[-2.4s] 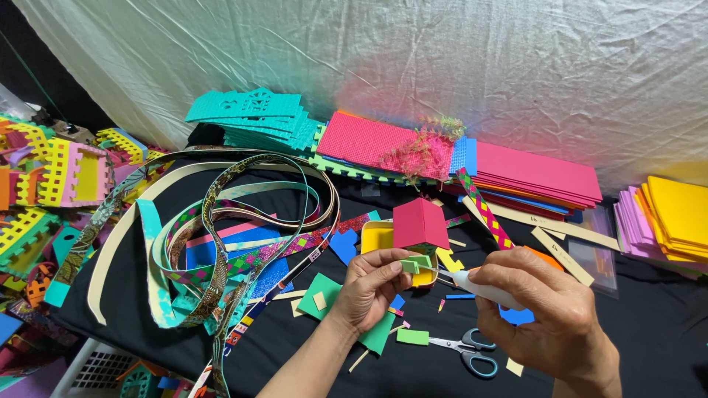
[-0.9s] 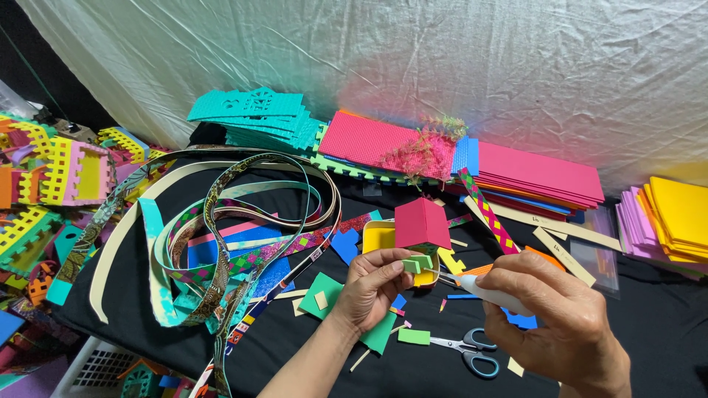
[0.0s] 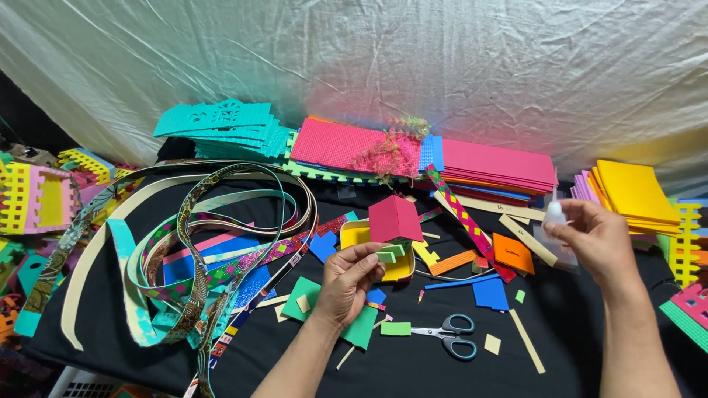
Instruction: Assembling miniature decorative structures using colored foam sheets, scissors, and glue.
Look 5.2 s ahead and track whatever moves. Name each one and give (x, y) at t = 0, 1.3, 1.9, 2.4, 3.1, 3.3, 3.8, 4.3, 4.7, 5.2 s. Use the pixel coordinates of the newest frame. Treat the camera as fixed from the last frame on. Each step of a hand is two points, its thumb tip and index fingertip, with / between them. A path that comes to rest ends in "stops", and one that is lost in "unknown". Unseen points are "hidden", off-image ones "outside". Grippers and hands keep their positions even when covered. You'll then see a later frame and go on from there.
white glue bottle: (554, 217) (559, 237) stops
small curved green foam assembly: (391, 253) (396, 263) (388, 253) (390, 257) (391, 263) (392, 265) stops
left hand: (376, 258)/(381, 247) (386, 270)/(396, 242) (384, 263)/(396, 227) (385, 264)/(394, 250) (379, 266)/(390, 257) (381, 269)/(392, 260) stops
right hand: (545, 227)/(551, 205) (415, 269)/(417, 252) (385, 269)/(387, 252) (394, 262)/(388, 247) (394, 274)/(393, 259) (393, 274)/(395, 263) stops

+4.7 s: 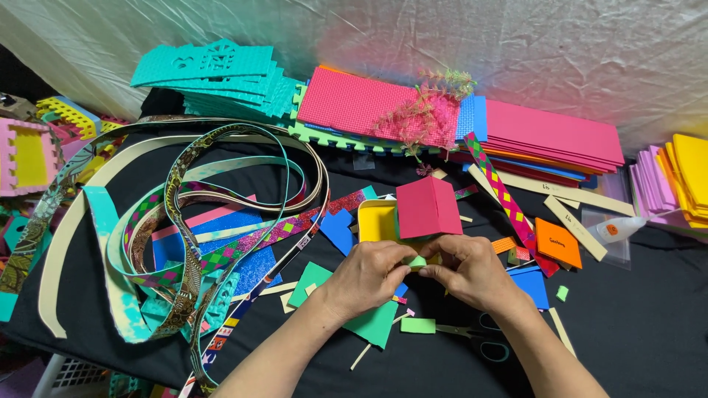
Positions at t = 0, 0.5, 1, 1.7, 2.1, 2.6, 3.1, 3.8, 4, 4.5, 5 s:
left hand: (408, 266)/(417, 254) (407, 266)/(416, 253) (406, 267)/(413, 254) (401, 274)/(406, 261) (401, 276)/(407, 258) (381, 273)/(382, 267) (386, 279)/(390, 272) (384, 277)/(380, 271) (388, 280)/(380, 269) (391, 283)/(392, 258) (394, 278)/(395, 265)
right hand: (419, 273)/(420, 260) (419, 268)/(421, 258) (418, 269)/(420, 258) (418, 269)/(421, 257) (438, 280)/(428, 255) (459, 270)/(450, 264) (436, 284)/(427, 268) (413, 264)/(408, 248) (409, 268)/(405, 249) (416, 272)/(407, 244) (447, 277)/(442, 261)

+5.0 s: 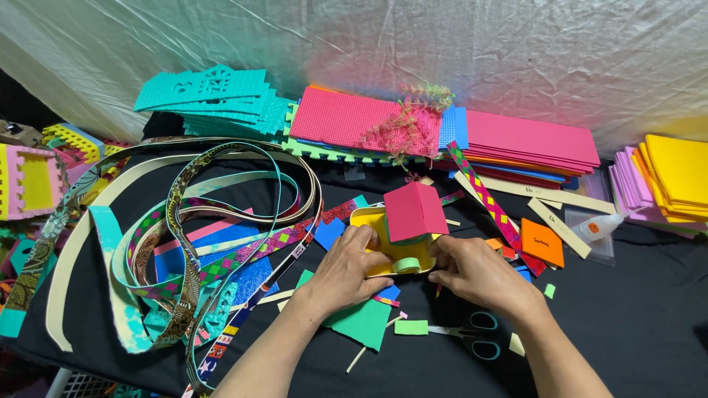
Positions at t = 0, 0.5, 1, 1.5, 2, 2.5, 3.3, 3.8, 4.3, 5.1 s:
yellow tray with pink-roofed foam house: (402, 229) (389, 208) (387, 210) (389, 209) (388, 209) (389, 212) (388, 211) (389, 210) (390, 211) (406, 218)
left hand: (388, 282)/(388, 269) (369, 260)/(373, 238) (352, 268)/(346, 196) (357, 266)/(363, 232) (358, 261)/(361, 240) (374, 266)/(377, 255) (373, 257)/(377, 249) (382, 258)/(378, 240) (384, 256)/(378, 247) (352, 220)/(337, 232)
right hand: (438, 278)/(433, 262) (429, 254)/(430, 234) (434, 252)/(438, 231) (432, 250)/(428, 229) (433, 250)/(422, 236) (422, 265)/(410, 242) (426, 257)/(410, 233) (438, 245)/(430, 227) (420, 249)/(417, 242) (533, 223)/(523, 224)

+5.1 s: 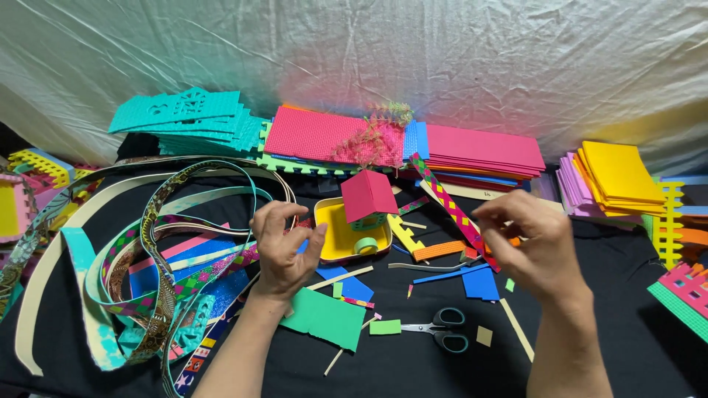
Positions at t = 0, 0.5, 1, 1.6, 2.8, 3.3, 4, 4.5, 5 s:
light green foam rectangle: (385, 327) (385, 327) (386, 326) (444, 238) hidden (419, 315) stops
orange foam strip: (439, 250) (439, 250) (439, 250) (439, 250) (447, 253) (433, 236) (443, 259) (486, 197) (483, 220)
left hand: (323, 226)/(310, 239) (394, 214)/(355, 184) (374, 205)/(361, 189) (412, 240)/(418, 232) (442, 275)/(434, 268) (421, 240)/(426, 227) (436, 245)/(441, 236) (450, 267)/(453, 261) (461, 306)/(460, 304)
right hand: (483, 219)/(474, 220) (512, 253)/(509, 250) (397, 336)/(398, 308) (460, 250)/(451, 242) (465, 245)/(459, 246) (447, 247)/(444, 237) (455, 242)/(447, 211) (512, 197)/(508, 185) (457, 252)/(450, 243)

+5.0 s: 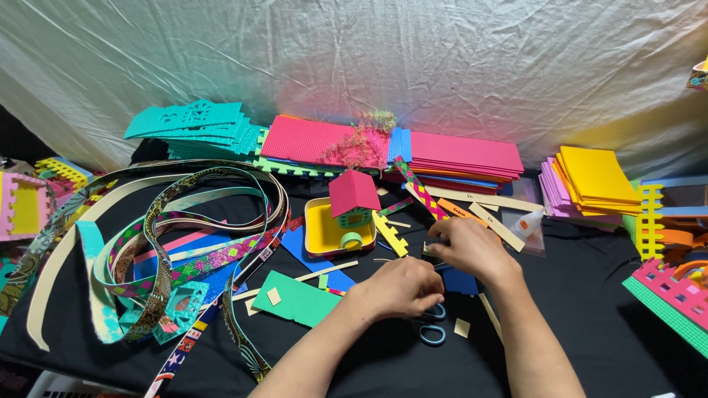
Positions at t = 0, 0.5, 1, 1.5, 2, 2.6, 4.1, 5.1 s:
yellow notched foam strip: (391, 234) (391, 234) (391, 234) (391, 234) (391, 234) (391, 234) (391, 234) (412, 228)
left hand: (438, 297)/(438, 296) (407, 232)/(409, 233) (381, 217)/(380, 214) (344, 214)/(336, 195) (237, 211)/(252, 201) (396, 328)/(399, 322) (436, 345)/(423, 335) (436, 341)/(422, 334)
right hand: (437, 248)/(431, 240) (476, 222)/(469, 215) (352, 315)/(329, 299) (332, 332)/(300, 319) (339, 323)/(331, 314) (509, 216)/(502, 208) (450, 238)/(441, 238) (425, 243)/(443, 240)

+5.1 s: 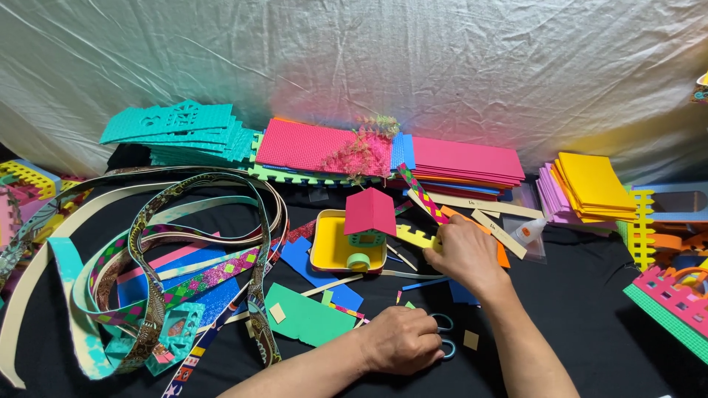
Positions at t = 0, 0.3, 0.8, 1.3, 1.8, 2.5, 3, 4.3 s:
blue foam square: (462, 293) (462, 293) (462, 293) (466, 286) (480, 277) (441, 269) (438, 284) (444, 278)
left hand: (443, 352)/(429, 345) (443, 352)/(430, 345) (443, 353)/(430, 346) (442, 354)/(431, 342) (437, 326)/(435, 317) (436, 336)/(430, 331) (443, 342)/(428, 339) (416, 330)/(411, 317)
right hand: (427, 250)/(444, 247) (408, 255)/(439, 258) (495, 267)/(492, 269) (453, 301)/(475, 277) (489, 268)/(491, 280) (446, 257)/(438, 265) (429, 260)/(429, 260) (271, 266)/(280, 267)

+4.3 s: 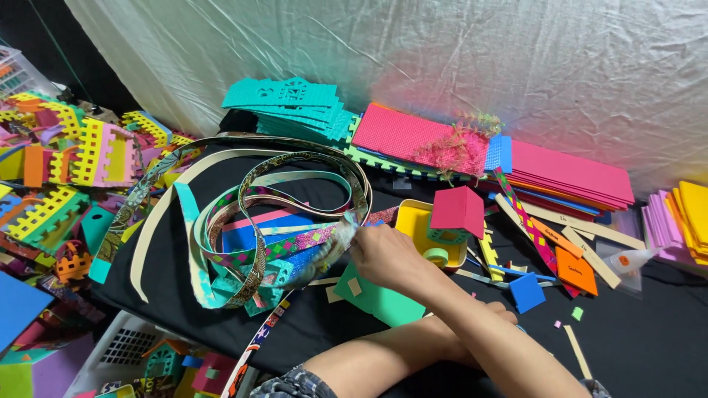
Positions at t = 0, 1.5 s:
left hand: (479, 339)/(474, 324) (507, 353)/(495, 340)
right hand: (354, 247)/(359, 249) (603, 286)/(610, 284)

